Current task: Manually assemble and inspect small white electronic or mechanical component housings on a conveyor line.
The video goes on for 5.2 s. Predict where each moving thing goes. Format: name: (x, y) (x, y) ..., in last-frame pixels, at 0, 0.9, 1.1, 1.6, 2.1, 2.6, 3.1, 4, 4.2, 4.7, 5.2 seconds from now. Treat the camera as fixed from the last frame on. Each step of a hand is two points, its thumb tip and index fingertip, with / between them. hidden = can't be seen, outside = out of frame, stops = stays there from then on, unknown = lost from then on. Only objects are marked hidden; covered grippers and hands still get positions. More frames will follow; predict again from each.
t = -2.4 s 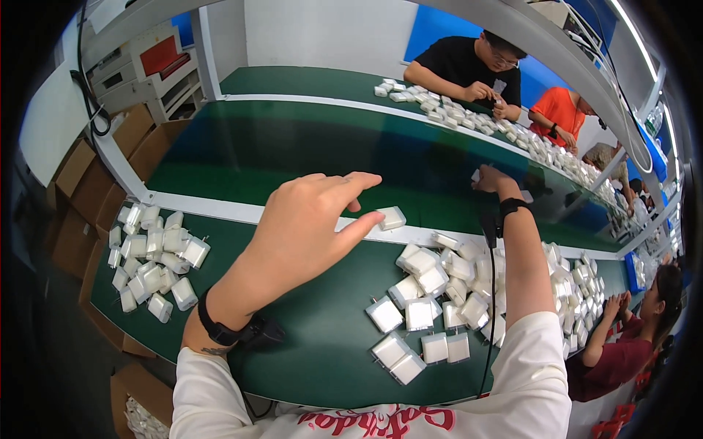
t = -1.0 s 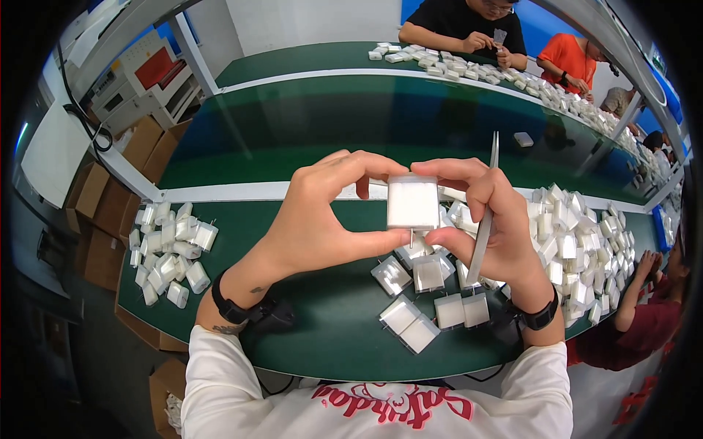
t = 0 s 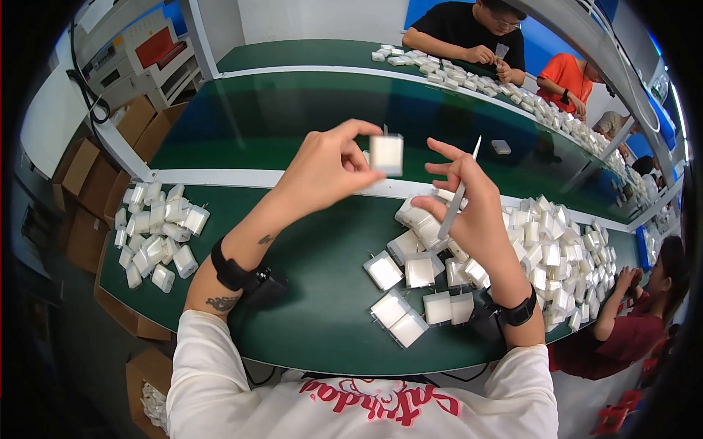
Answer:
metal tweezers: (458, 195) (475, 157) (479, 148) (491, 210) (481, 213) (487, 212) (488, 218) (485, 216) (485, 215) (457, 214) (443, 219)
white translucent housing: (386, 154) (324, 82) stops
white translucent housing: (501, 147) (473, 121) (430, 122) (424, 181) (415, 182) (425, 181) (430, 186) (424, 186) (424, 183) (415, 177) (411, 186)
left hand: (379, 178)/(375, 137) (374, 167)/(376, 141) (386, 185)/(392, 113) (392, 209)/(411, 152) (396, 189)/(398, 184) (402, 228)/(410, 149) (410, 229)/(417, 154) (412, 232)/(413, 149) (407, 226)/(414, 142) (404, 225)/(412, 134) (402, 222)/(420, 150)
right hand: (415, 201)/(451, 185) (476, 131)/(480, 111) (449, 154)/(472, 129) (432, 215)/(481, 211) (417, 230)/(470, 212) (423, 222)/(476, 203) (422, 220)/(473, 209) (421, 219)/(469, 207) (421, 218)/(471, 203) (416, 213)/(432, 201) (412, 221)/(436, 213)

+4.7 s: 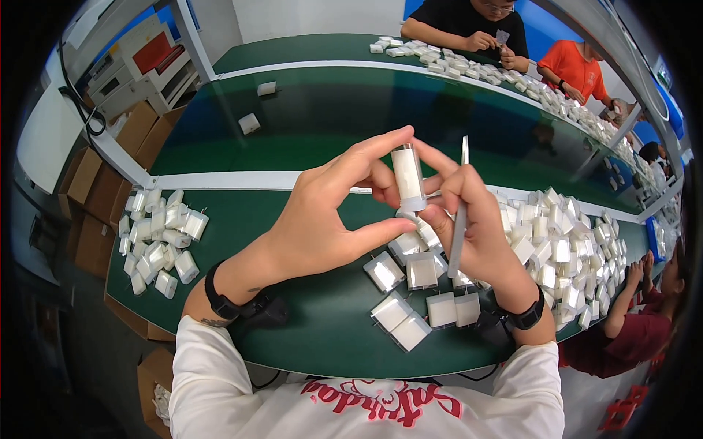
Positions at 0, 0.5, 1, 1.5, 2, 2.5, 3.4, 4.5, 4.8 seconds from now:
metal tweezers: (460, 214) (445, 219) (475, 215) (485, 220) (482, 222) (483, 221) (489, 219) (483, 226) (485, 226)
white translucent housing: (409, 179) (406, 188) (408, 193) (418, 187) (421, 199) (414, 204) (422, 193) (415, 202) (416, 201)
left hand: (404, 228)/(408, 130) (401, 224)/(417, 147) (404, 228)/(417, 139) (402, 219)/(404, 144) (395, 212)/(408, 184) (397, 218)/(405, 189) (405, 228)/(410, 183) (404, 223)/(411, 187) (401, 218)/(405, 184)
right hand: (417, 214)/(433, 201) (413, 222)/(437, 214) (421, 217)/(459, 202) (430, 206)/(473, 205) (425, 210)/(472, 215) (418, 213)/(467, 215) (426, 206)/(471, 209) (420, 211)/(466, 224) (421, 211)/(468, 222)

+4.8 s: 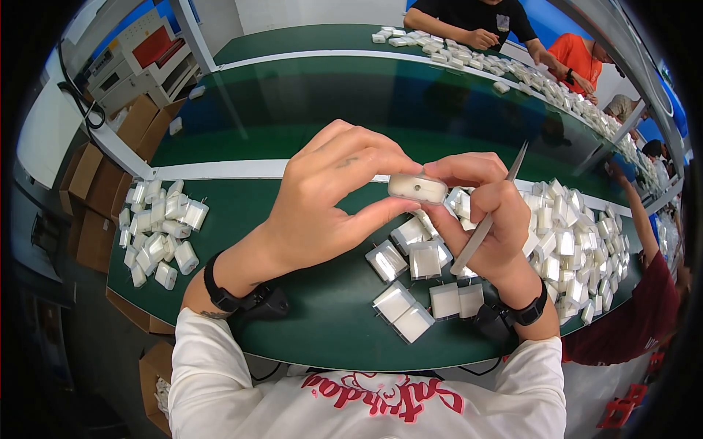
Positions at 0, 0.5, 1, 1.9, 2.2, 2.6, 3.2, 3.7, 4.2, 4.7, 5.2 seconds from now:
metal tweezers: (489, 214) (486, 195) (480, 198) (476, 198) (476, 196) (477, 197) (477, 197) (478, 196) (472, 203) (470, 208) (447, 171)
white translucent housing: (417, 188) (417, 179) (422, 186) (425, 194) (424, 193) (419, 194) (421, 198) (426, 205) (408, 196) (414, 192) (329, 116)
left hand: (402, 205)/(407, 170) (400, 199)/(406, 170) (405, 202)/(418, 185) (406, 210)/(403, 171) (405, 210)/(403, 170) (403, 208)/(403, 163) (402, 211)/(406, 174) (406, 213)/(409, 177) (398, 194)/(407, 160) (403, 199)/(408, 173) (342, 136)/(320, 115)
right hand: (423, 198)/(471, 210) (431, 194)/(468, 173) (426, 194)/(462, 177) (431, 201)/(459, 181) (432, 201)/(458, 181) (433, 196)/(458, 182) (434, 202)/(458, 182) (434, 209)/(459, 185) (416, 202)/(461, 185) (418, 195)/(456, 197) (418, 177)/(441, 158)

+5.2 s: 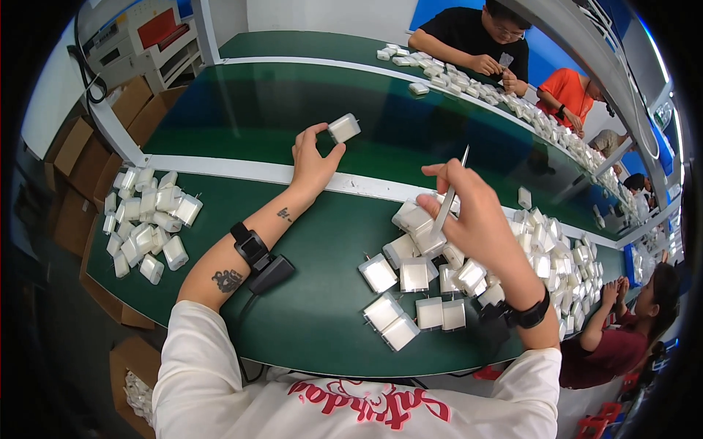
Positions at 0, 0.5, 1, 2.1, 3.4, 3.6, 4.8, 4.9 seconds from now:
metal tweezers: (449, 195) (431, 99) hidden (501, 215) (491, 162) (486, 189) (500, 217) (500, 217)
white translucent housing: (344, 128) (207, 121) stops
white translucent housing: (418, 89) (418, 89) (404, 83) (443, 183) (295, 89) stops
white translucent housing: (524, 198) (524, 198) (524, 198) hidden (473, 166) (444, 177) (446, 212) (446, 214)
left hand: (346, 148)/(328, 124) (376, 179)/(370, 170) (373, 184)/(371, 176) (421, 203)/(430, 146) (391, 191)/(399, 150) (411, 214)/(426, 146) (419, 245)/(432, 157) (413, 253)/(441, 166)
right hand: (422, 198)/(445, 183) (423, 102)/(431, 92) (403, 87)/(413, 76) (450, 210)/(491, 203) (476, 183)/(491, 163) (446, 202)/(479, 180) (443, 215)/(486, 210) (450, 214)/(490, 203)

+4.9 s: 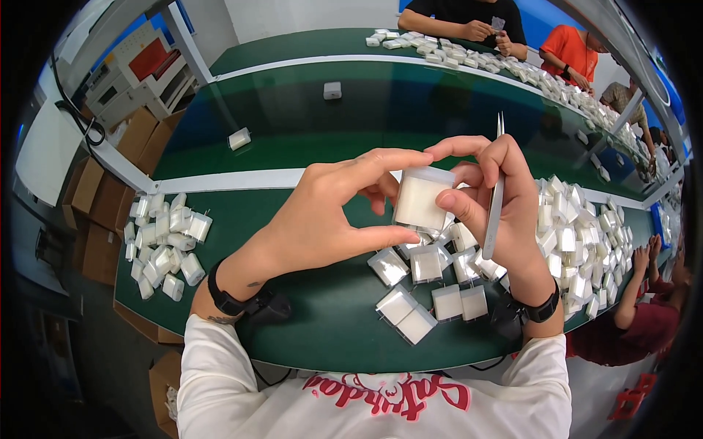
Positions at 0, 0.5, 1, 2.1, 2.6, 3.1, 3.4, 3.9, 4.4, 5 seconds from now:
metal tweezers: (495, 192) (487, 200) (495, 194) (487, 196) (498, 185) (460, 188) (449, 192) (446, 188) stops
white translucent housing: (424, 199) (413, 187) (423, 178) (399, 180) (386, 75) stops
left hand: (406, 243)/(419, 145) (402, 221)/(411, 152) (407, 237)/(415, 134) (390, 221)/(391, 149) (382, 175)/(357, 98) (401, 235)/(407, 207) (399, 237)/(405, 223) (395, 237)/(397, 227) (389, 208)/(386, 192) (389, 210)/(382, 193)
right hand: (437, 197)/(483, 177) (418, 230)/(475, 196) (435, 192)/(481, 174) (413, 223)/(475, 178) (466, 169)/(492, 160) (451, 192)/(452, 177) (439, 199)/(440, 183) (433, 199)/(437, 176) (406, 207)/(422, 173) (404, 209)/(418, 179)

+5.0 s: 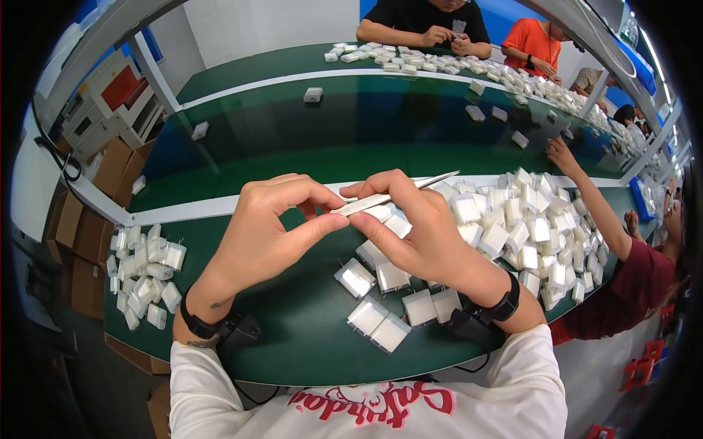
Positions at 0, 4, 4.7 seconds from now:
metal tweezers: (392, 195) hidden (680, 211)
white translucent housing: (475, 113) (475, 113) (379, 109)
left hand: (341, 225)/(333, 209) (351, 213)/(354, 199) (388, 122)/(396, 107)
right hand: (356, 222)/(366, 191) (590, 404)/(601, 360) (674, 294)/(645, 269)

